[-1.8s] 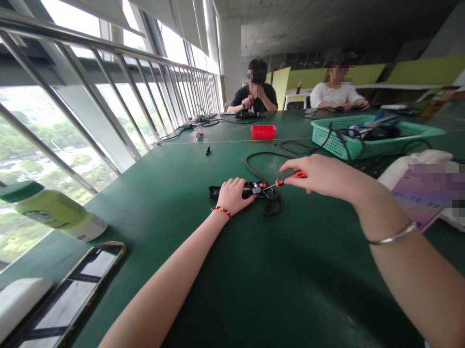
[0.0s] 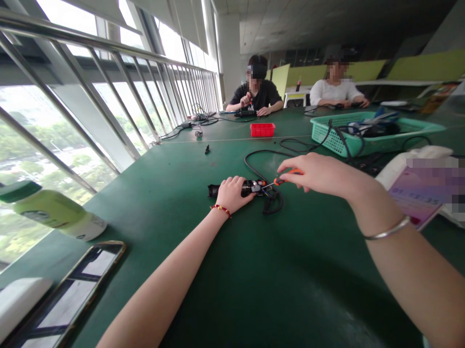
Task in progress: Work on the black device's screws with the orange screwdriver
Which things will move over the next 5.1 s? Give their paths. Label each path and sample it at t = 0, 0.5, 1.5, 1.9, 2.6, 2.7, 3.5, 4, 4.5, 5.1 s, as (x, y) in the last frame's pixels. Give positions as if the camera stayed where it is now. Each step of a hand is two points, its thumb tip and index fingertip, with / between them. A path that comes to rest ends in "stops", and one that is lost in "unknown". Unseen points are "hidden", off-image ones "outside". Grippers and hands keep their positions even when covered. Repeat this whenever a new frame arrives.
orange and black screwdriver: (282, 179) (281, 179) (282, 175) (280, 178) (284, 178) (283, 175) (278, 176) (278, 176) (274, 178) (268, 176)
right hand: (283, 178)/(280, 178) (278, 175)/(278, 179) (283, 175)/(281, 173) (281, 176)/(279, 176) (290, 180)/(283, 182) (288, 178)/(282, 178) (282, 179)/(278, 179) (282, 178)/(277, 178) (276, 169)/(274, 176) (267, 176)/(254, 165)

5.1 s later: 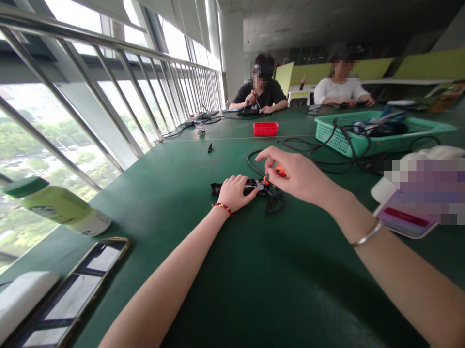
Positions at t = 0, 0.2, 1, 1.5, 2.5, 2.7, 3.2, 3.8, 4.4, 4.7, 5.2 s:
orange and black screwdriver: (272, 175) (270, 176) (268, 165) (272, 166) (269, 167) (269, 168) (270, 170) (266, 172) stops
right hand: (272, 174)/(258, 164) (268, 173)/(255, 168) (266, 158)/(255, 156) (273, 163)/(264, 149) (269, 164)/(269, 155) (268, 166)/(270, 159) (272, 173)/(263, 163) (270, 177)/(264, 170) (257, 161)/(264, 172) (264, 169)/(260, 167) (259, 171)/(261, 174)

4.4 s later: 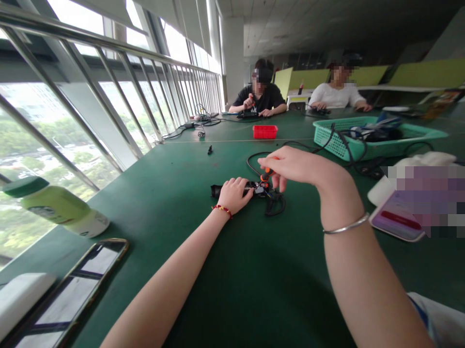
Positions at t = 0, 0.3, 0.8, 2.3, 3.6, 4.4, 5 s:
orange and black screwdriver: (266, 176) (267, 176) (266, 177) (287, 182) (275, 182) (286, 193) (275, 203)
right hand: (258, 164)/(264, 175) (264, 173)/(260, 171) (259, 174)/(261, 178) (289, 182)/(297, 175) (275, 182)/(275, 179) (291, 192)/(291, 186) (276, 213)/(279, 198)

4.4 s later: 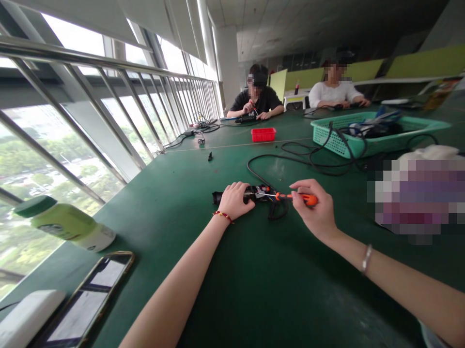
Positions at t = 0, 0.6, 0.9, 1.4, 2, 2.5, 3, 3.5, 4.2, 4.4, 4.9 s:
orange and black screwdriver: (287, 196) (277, 207) (278, 213) (280, 212) (277, 207) (274, 209) (276, 211) (275, 216) stops
right hand: (292, 195)/(292, 189) (279, 217)/(280, 202) (274, 220)/(275, 213) (277, 217)/(277, 208) (276, 218)/(281, 202) (275, 221)/(278, 205) (276, 221)/(277, 204) (273, 224)/(271, 209) (272, 224)/(269, 211) (273, 223)/(272, 211) (271, 225)/(269, 214)

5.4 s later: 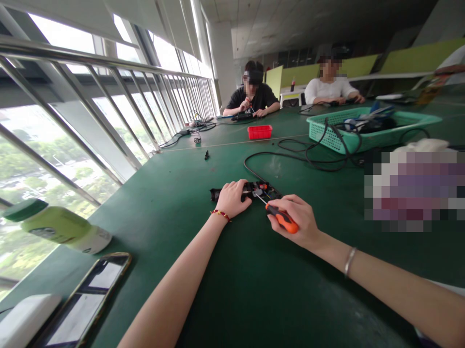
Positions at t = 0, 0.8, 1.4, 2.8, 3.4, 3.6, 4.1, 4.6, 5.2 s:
orange and black screwdriver: (274, 211) (273, 210) (273, 208) (273, 225) (289, 204) (287, 206) (284, 205) (286, 199) (286, 197)
right hand: (270, 216)/(268, 205) (273, 216)/(270, 206) (272, 215)/(270, 205) (268, 227)/(268, 231) (284, 204)/(284, 212) (283, 206)/(283, 213) (280, 207)/(279, 213) (282, 198)/(286, 189) (283, 198)/(287, 191)

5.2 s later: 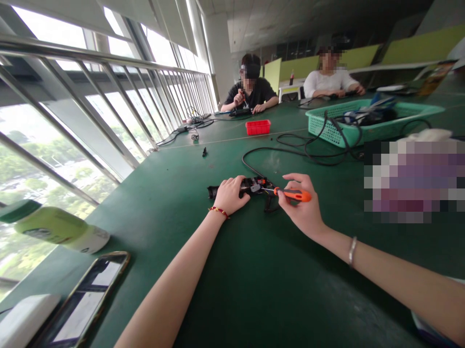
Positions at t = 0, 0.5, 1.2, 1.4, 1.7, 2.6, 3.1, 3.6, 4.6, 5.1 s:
orange and black screwdriver: (284, 192) (281, 190) (281, 194) (281, 193) (280, 191) (279, 193) (278, 196) (281, 198) (277, 194) (276, 201)
right hand: (281, 193)/(284, 187) (280, 194)/(285, 186) (278, 196)/(282, 185) (279, 196)/(282, 184) (279, 195)/(283, 184) (277, 197)/(279, 187) (275, 199)/(278, 187) (275, 197)/(276, 190) (275, 199)/(278, 185) (271, 202)/(273, 189)

